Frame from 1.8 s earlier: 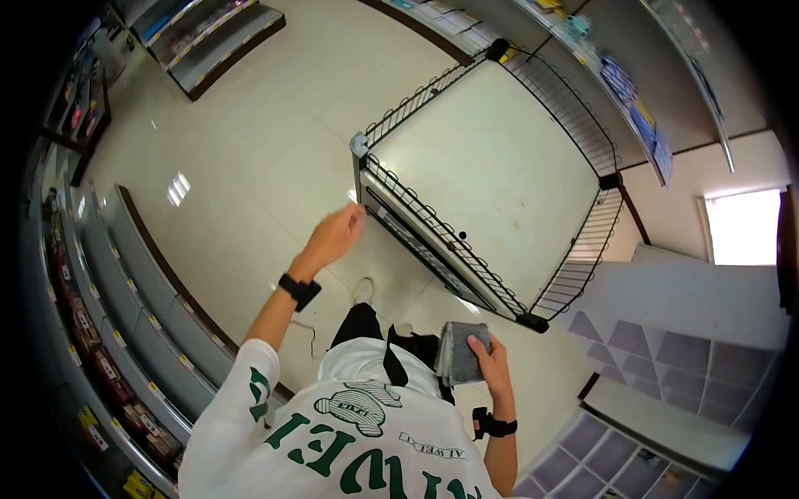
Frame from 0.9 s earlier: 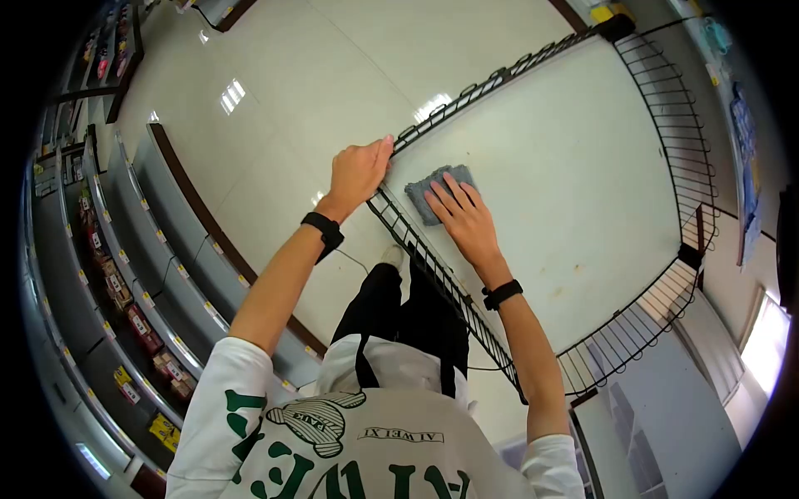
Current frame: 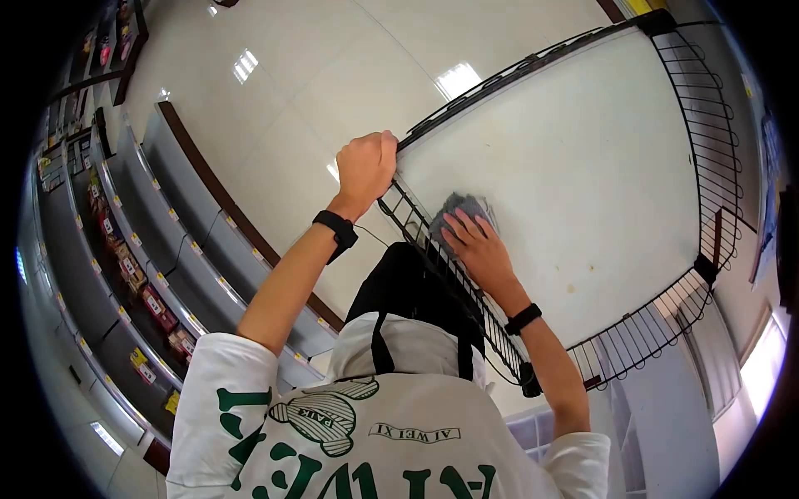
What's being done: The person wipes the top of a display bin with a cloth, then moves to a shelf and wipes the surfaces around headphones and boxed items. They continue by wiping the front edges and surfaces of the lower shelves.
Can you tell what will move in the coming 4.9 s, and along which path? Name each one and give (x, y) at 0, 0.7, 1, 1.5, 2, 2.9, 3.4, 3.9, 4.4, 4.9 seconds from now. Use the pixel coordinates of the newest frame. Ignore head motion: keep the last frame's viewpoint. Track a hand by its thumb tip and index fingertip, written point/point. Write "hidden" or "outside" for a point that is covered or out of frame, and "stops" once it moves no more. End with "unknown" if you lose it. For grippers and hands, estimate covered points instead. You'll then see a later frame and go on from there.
gray cleaning cloth: (463, 221) (548, 329) (542, 340) (500, 277) (532, 308) (548, 332) (443, 175) (431, 173) (435, 168) (492, 205)
left hand: (388, 130)/(383, 154) (396, 132)/(395, 142) (397, 134)/(398, 143) (395, 133)/(397, 143) (394, 134)/(394, 143) (397, 135)/(397, 145) (372, 143)/(374, 141) (197, 189)/(201, 198) (216, 128)/(220, 135) outside/(228, 4)
right hand: (466, 250)/(449, 230) (540, 346)/(546, 323) (528, 334)/(544, 335) (486, 276)/(484, 268) (514, 307)/(530, 307) (536, 323)/(553, 335) (434, 189)/(456, 176) (431, 176)/(458, 171) (427, 165)/(457, 161) (501, 191)/(505, 217)

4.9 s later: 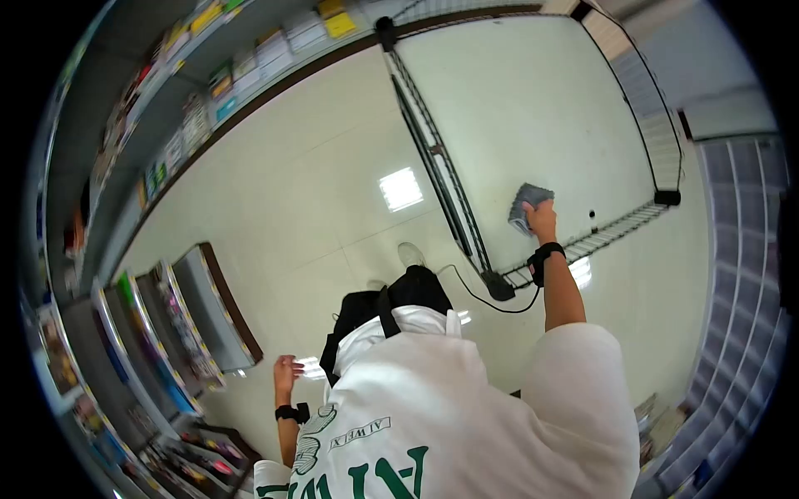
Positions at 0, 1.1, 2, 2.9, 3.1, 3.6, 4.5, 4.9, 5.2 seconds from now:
gray cleaning cloth: (531, 208) (519, 233) (501, 239) (429, 71) (417, 49) (460, 121) (460, 123) (442, 59) (459, 38)
left hand: (289, 351)/(295, 354) (276, 158)/(277, 165) (329, 83)/(323, 90) (293, 56)/(290, 64) (289, 55)/(286, 64) (294, 46)/(290, 55) (294, 80)/(288, 86) (292, 77)/(285, 87) (282, 86)/(275, 96)
right hand: (522, 200)/(541, 201) (523, 247)/(529, 245) (497, 229)/(520, 248) (422, 64)/(444, 78) (410, 43)/(432, 54) (451, 114)/(481, 128) (453, 118)/(475, 125) (440, 57)/(462, 58) (456, 37)/(476, 39)

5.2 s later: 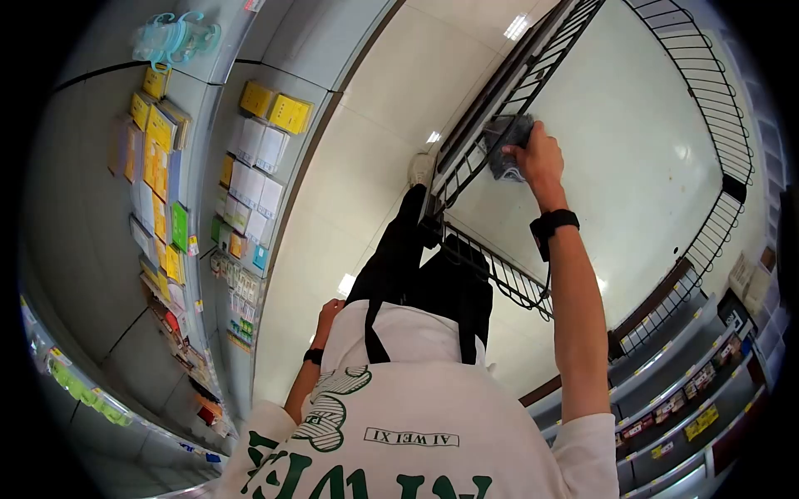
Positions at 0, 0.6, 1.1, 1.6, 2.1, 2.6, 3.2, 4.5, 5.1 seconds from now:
gray cleaning cloth: (509, 146) (501, 197) (486, 195) (547, 222) (540, 223) (494, 210) (488, 205) (485, 211) (572, 258)
left hand: (343, 297)/(343, 304) (346, 281)/(344, 289) (339, 282)/(340, 286) (391, 167)/(394, 171) (431, 190)/(440, 184) (430, 188)/(433, 195) (429, 184)/(433, 199) (429, 180)/(433, 199) (431, 174)/(435, 190)
right hand: (505, 147)/(533, 135) (500, 199)/(528, 176) (494, 199)/(510, 178) (538, 224)/(566, 208) (525, 220)/(529, 202) (475, 212)/(472, 206) (470, 208)/(465, 203) (461, 215)/(461, 205) (560, 249)/(565, 238)

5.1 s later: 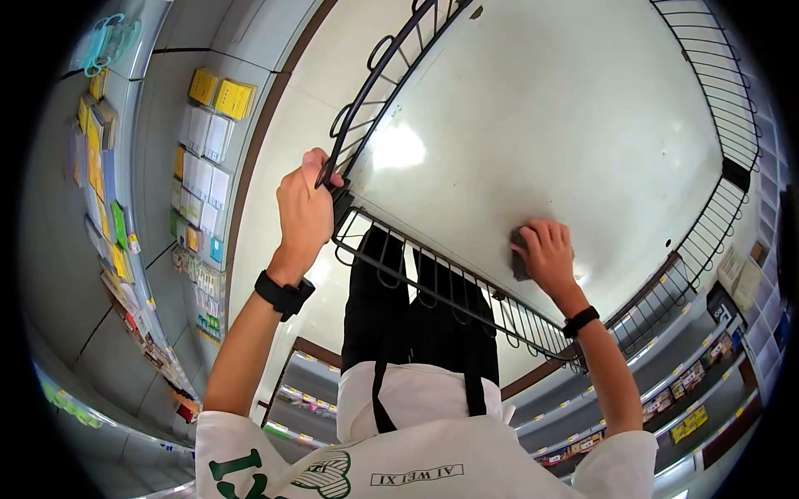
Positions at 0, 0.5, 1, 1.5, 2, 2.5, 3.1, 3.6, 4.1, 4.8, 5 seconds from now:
gray cleaning cloth: (532, 252) (431, 145) (432, 130) (411, 147) (443, 199) (610, 292) (518, 179) (623, 224) (610, 217) (491, 70) (483, 58)
right hand: (516, 241)/(522, 226) (401, 132)/(413, 117) (433, 122)/(456, 88) (399, 143)/(399, 122) (438, 208)/(435, 187) (613, 287)/(631, 280) (491, 195)/(504, 158) (603, 232)/(629, 210) (587, 209)/(616, 196) (471, 76)/(448, 58) (461, 64)/(445, 34)

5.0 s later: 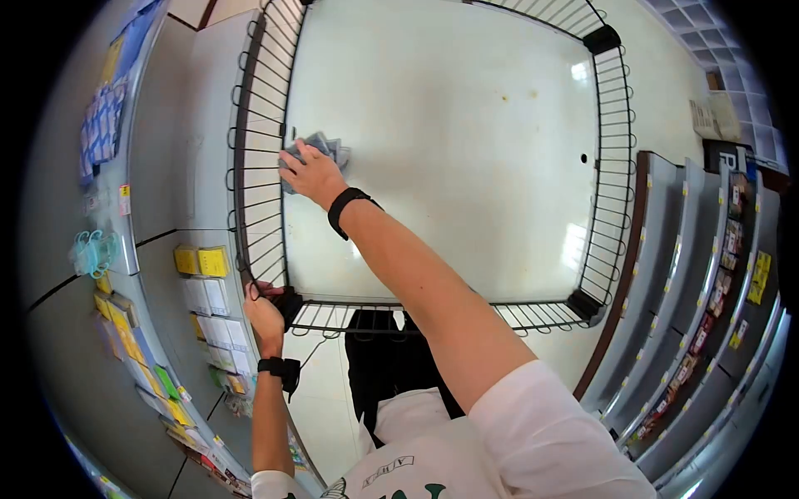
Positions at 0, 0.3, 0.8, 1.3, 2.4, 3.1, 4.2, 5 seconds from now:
gray cleaning cloth: (313, 161) (396, 128) (547, 166) (335, 159) (575, 145) (317, 134) (382, 35) (315, 17)
right hand: (302, 176)/(283, 164) (400, 146)/(388, 116) (533, 157)/(559, 150) (339, 172)/(327, 143) (558, 142)/(583, 132) (318, 149)/(304, 118) (375, 49)/(373, 22) (315, 23)/(304, 6)

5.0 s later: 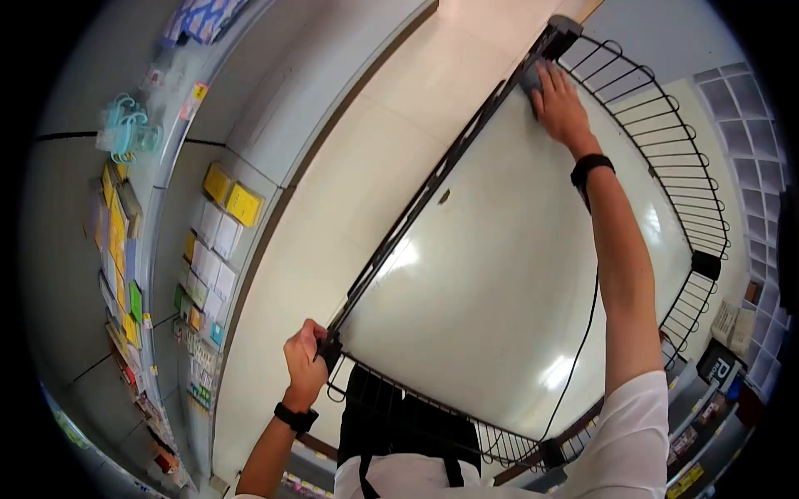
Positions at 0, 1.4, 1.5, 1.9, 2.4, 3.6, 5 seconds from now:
gray cleaning cloth: (539, 82) (455, 253) (498, 181) (564, 92) (552, 90) (639, 190) (659, 301)
left hand: (308, 324)/(322, 335) (311, 327)/(321, 336) (312, 327)/(321, 336) (310, 324)/(321, 335) (309, 319)/(323, 331) (303, 320)/(318, 324) (296, 315)/(313, 318)
right hand: (534, 89)/(538, 61) (470, 263)/(446, 244) (499, 206)/(485, 175) (564, 106)/(567, 76) (547, 101)/(535, 73) (624, 189)/(640, 168) (646, 302)/(665, 294)

